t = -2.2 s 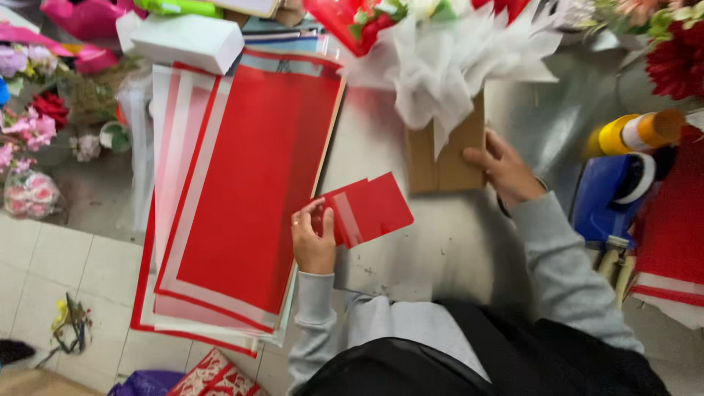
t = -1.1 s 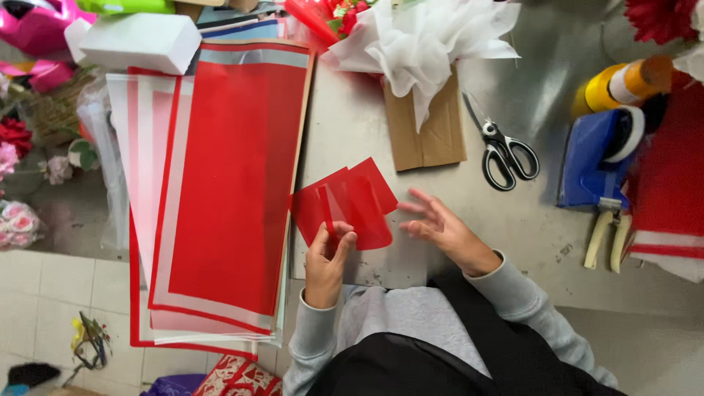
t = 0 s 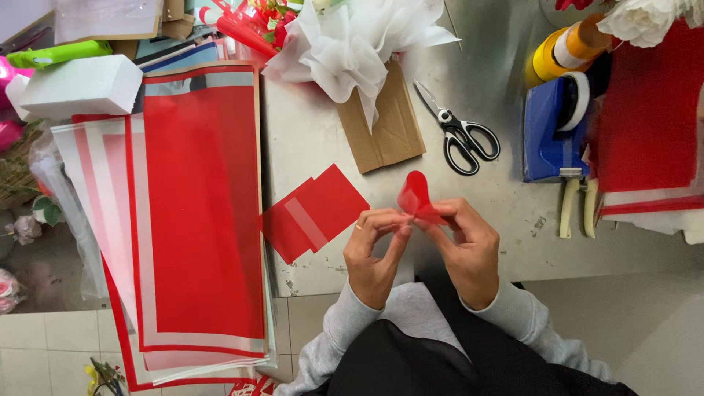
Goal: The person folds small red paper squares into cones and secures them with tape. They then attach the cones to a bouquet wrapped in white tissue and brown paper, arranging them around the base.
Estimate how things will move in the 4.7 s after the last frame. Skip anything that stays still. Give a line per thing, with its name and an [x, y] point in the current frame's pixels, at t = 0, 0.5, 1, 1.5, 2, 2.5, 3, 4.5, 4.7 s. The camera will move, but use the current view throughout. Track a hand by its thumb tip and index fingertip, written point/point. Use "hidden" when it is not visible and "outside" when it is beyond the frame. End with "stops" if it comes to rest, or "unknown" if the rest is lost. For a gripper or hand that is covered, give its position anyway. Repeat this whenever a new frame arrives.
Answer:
small red paper square: [416, 201] [415, 211] [408, 218] [420, 223] [402, 240] [401, 230] [400, 218] [398, 209] [402, 210]
left hand: [409, 225]/[407, 220] [407, 227]/[400, 229] [408, 235]/[401, 241] [409, 243]/[402, 248] [407, 246]/[397, 248] [407, 250]/[397, 246] [403, 250]/[372, 231] [408, 247]/[360, 198] [408, 248]/[363, 201]
right hand: [417, 222]/[419, 215] [415, 232]/[414, 226] [415, 239]/[419, 239] [415, 247]/[417, 249] [419, 250]/[416, 244] [417, 252]/[416, 246] [411, 256]/[415, 237] [408, 251]/[438, 204] [415, 244]/[430, 208]

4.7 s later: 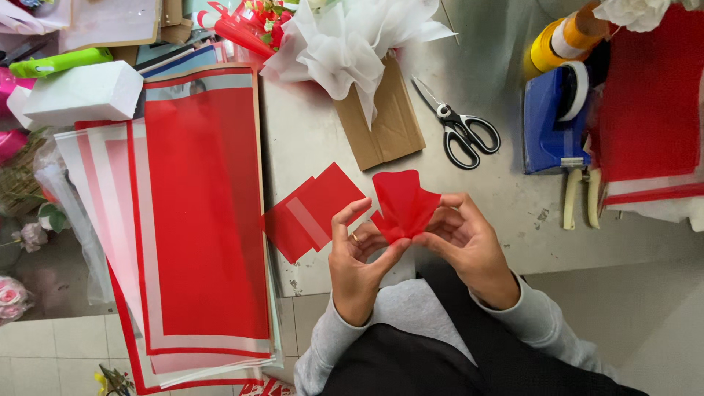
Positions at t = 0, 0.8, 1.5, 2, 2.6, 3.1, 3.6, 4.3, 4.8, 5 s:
small red paper square: [403, 206] [412, 192] [416, 190] [418, 186] [432, 184] [445, 185] [439, 187] [430, 196] [397, 164] [398, 169]
left hand: [410, 243]/[364, 198] [427, 230]/[409, 193] [434, 225]/[411, 187] [435, 222]/[411, 182] [447, 227]/[414, 177] [458, 232]/[424, 173] [444, 235]/[409, 179] [444, 244]/[406, 169] [438, 185]/[393, 157] [439, 186]/[392, 162]
right hand: [416, 238]/[431, 203] [433, 225]/[453, 201] [569, 160]/[571, 152] [571, 179]/[576, 181] [574, 189]/[583, 190] [465, 226]/[489, 183] [454, 230]/[488, 201] [445, 239]/[495, 212] [463, 205]/[452, 204] [460, 194]/[451, 192]

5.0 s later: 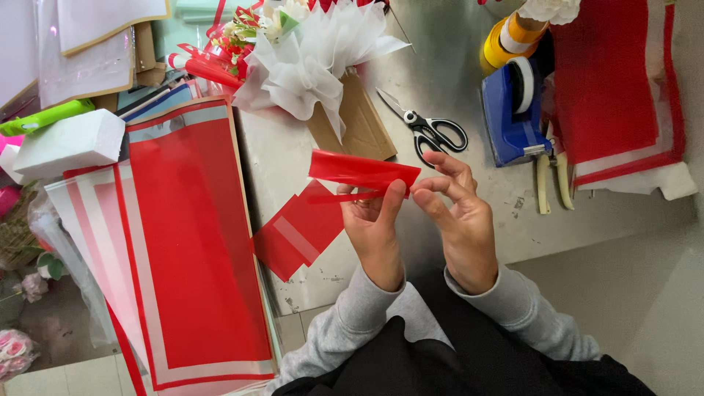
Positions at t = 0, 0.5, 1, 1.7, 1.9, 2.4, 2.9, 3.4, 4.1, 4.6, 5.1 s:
bouquet with white tissue and brown cardboard base: [319, 65] [319, 65] [319, 65] [319, 65] [319, 65] [319, 65] [319, 65] [309, 53] [296, 47] stops
small red paper square: [361, 175] [364, 176] [366, 173] [384, 180] [400, 178] [382, 176] [399, 178] [388, 113] [321, 51] stops
left hand: [402, 186]/[358, 169] [403, 186]/[359, 166] [404, 183]/[369, 165] [411, 217]/[375, 182] [399, 215]/[374, 181] [389, 204]/[366, 178] [398, 208]/[374, 183] [320, 110]/[333, 88] [337, 118]/[341, 97] [333, 105]/[324, 91] [333, 94]/[320, 95]
right hand: [417, 190]/[411, 191] [414, 185]/[414, 184] [406, 181]/[415, 179] [399, 205]/[415, 174] [398, 215]/[395, 187] [391, 199]/[392, 191] [398, 205]/[400, 197] [382, 141]/[379, 129] [330, 73]/[344, 64] [328, 69]/[340, 64] [335, 65]/[348, 50]

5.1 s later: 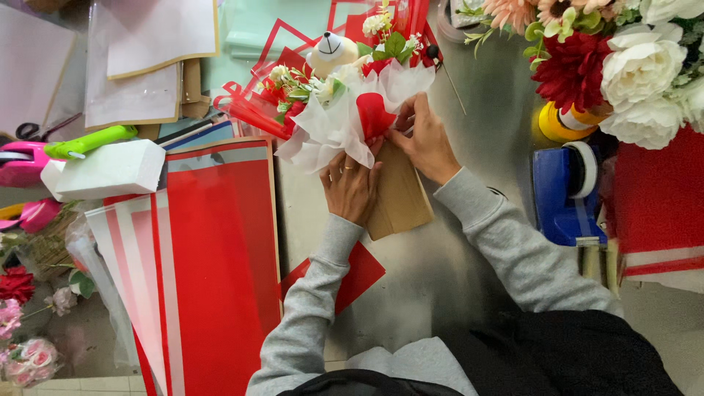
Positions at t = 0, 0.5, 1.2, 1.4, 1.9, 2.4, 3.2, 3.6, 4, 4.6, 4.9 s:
bouquet with white tissue and brown cardboard base: [356, 119] [360, 117] [382, 117] [378, 113] [376, 114] [372, 113] [354, 120] [353, 121] [352, 119] [355, 117] [358, 115]
left hand: [384, 162]/[370, 158] [381, 159]/[377, 144] [385, 160]/[385, 143] [382, 160]/[374, 155] [382, 158]/[381, 138] [382, 159]/[380, 138] [382, 158]/[371, 149] [383, 160]/[372, 150] [381, 161]/[372, 154] [380, 159]/[373, 159] [381, 165]/[374, 165]
right hand: [388, 128]/[404, 115] [512, 202]/[525, 196] [597, 236]/[599, 230] [602, 234]/[599, 230] [588, 254]/[601, 254] [470, 216]/[446, 180] [389, 137]/[392, 114] [384, 133]/[389, 111] [385, 134]/[391, 111] [393, 128]/[408, 78] [394, 135]/[419, 130]

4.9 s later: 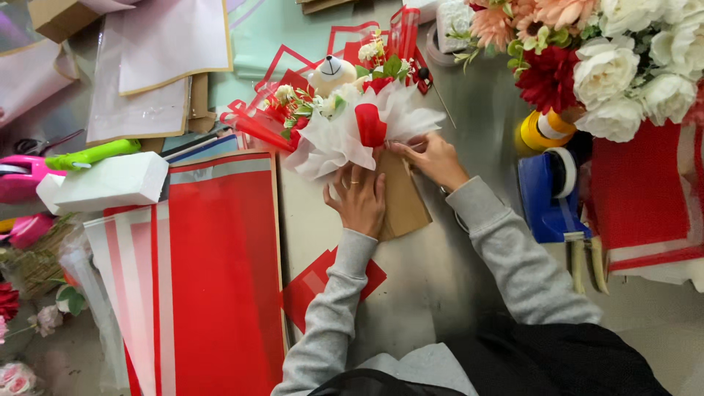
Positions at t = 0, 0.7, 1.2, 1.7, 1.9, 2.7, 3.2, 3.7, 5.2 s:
bouquet with white tissue and brown cardboard base: [361, 125] [388, 159] [396, 160] [395, 159] [392, 160] [391, 160] [383, 161] [384, 160] [389, 161]
small red paper square: [371, 125] [390, 163] [396, 164] [395, 165] [393, 165] [394, 162] [386, 157] [391, 148] [400, 160]
left hand: [381, 173]/[374, 174] [404, 211]/[400, 188] [401, 213]/[396, 192] [403, 217]/[394, 196] [401, 216]/[390, 196] [405, 217]/[384, 196] [403, 217]/[365, 190] [403, 215]/[368, 188] [407, 215]/[372, 192]
right hand: [392, 146]/[414, 143] [410, 178]/[423, 180] [441, 201]/[441, 191] [574, 231]/[574, 220] [576, 226]/[573, 225] [535, 266]/[525, 249] [393, 187]/[393, 168] [396, 177]/[394, 168] [405, 194]/[416, 190]

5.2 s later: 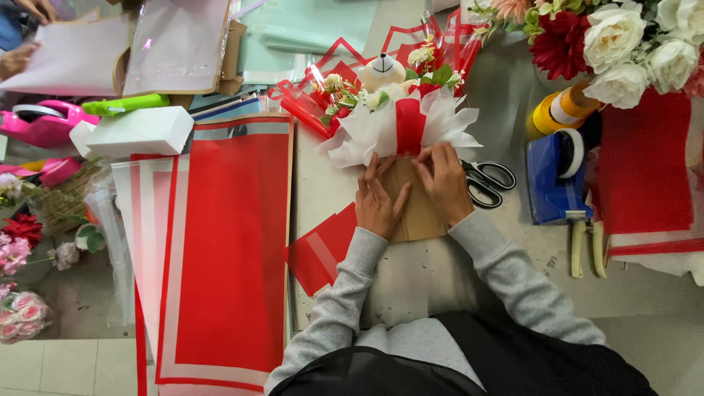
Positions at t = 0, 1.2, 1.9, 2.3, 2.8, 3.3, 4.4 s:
bouquet with white tissue and brown cardboard base: [398, 125] [391, 130] [384, 135] [395, 132] stops
small red paper square: [334, 238] [334, 238] [343, 239] [341, 239] [354, 241] [400, 220] [420, 246]
left hand: [410, 184]/[379, 157] [403, 191]/[368, 164] [326, 248]/[311, 235] [316, 247]/[312, 254] [327, 256]/[287, 233] [385, 239]/[372, 241] [419, 265]/[412, 264]
right hand: [411, 162]/[422, 159] [397, 171]/[390, 164] [384, 183]/[383, 165] [390, 248]/[387, 234] [388, 239]/[384, 226] [441, 223]/[451, 216] [420, 269]/[422, 261]

